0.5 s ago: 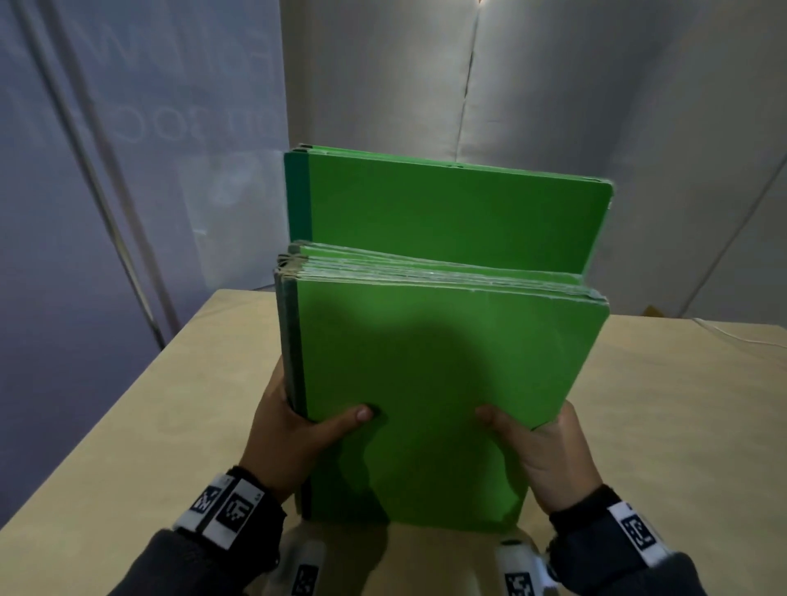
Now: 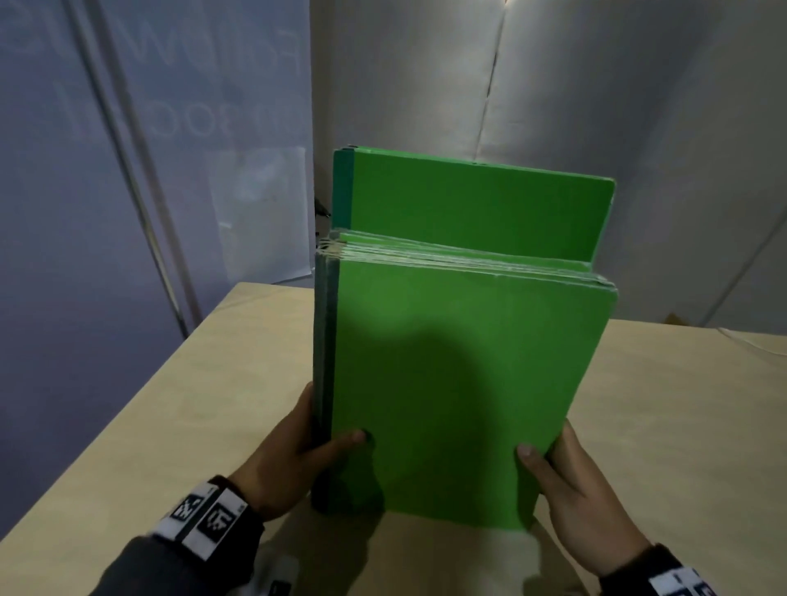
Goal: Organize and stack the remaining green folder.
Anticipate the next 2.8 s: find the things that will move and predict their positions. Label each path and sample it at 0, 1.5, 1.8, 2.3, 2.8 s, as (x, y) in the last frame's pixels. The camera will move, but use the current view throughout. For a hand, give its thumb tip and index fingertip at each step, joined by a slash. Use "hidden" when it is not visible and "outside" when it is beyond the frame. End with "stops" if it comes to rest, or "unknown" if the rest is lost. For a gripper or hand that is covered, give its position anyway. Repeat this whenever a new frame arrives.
stack of green folders: (455, 354) (236, 453) (267, 442) stops
left hand: (365, 436)/(349, 375) (184, 437)/(147, 401) (266, 430)/(258, 367) (356, 473)/(311, 465) (360, 473)/(326, 452)
right hand: (524, 449)/(517, 401) (337, 453)/(366, 486) (407, 450)/(429, 466) (491, 501)/(513, 510) (489, 506)/(517, 518)

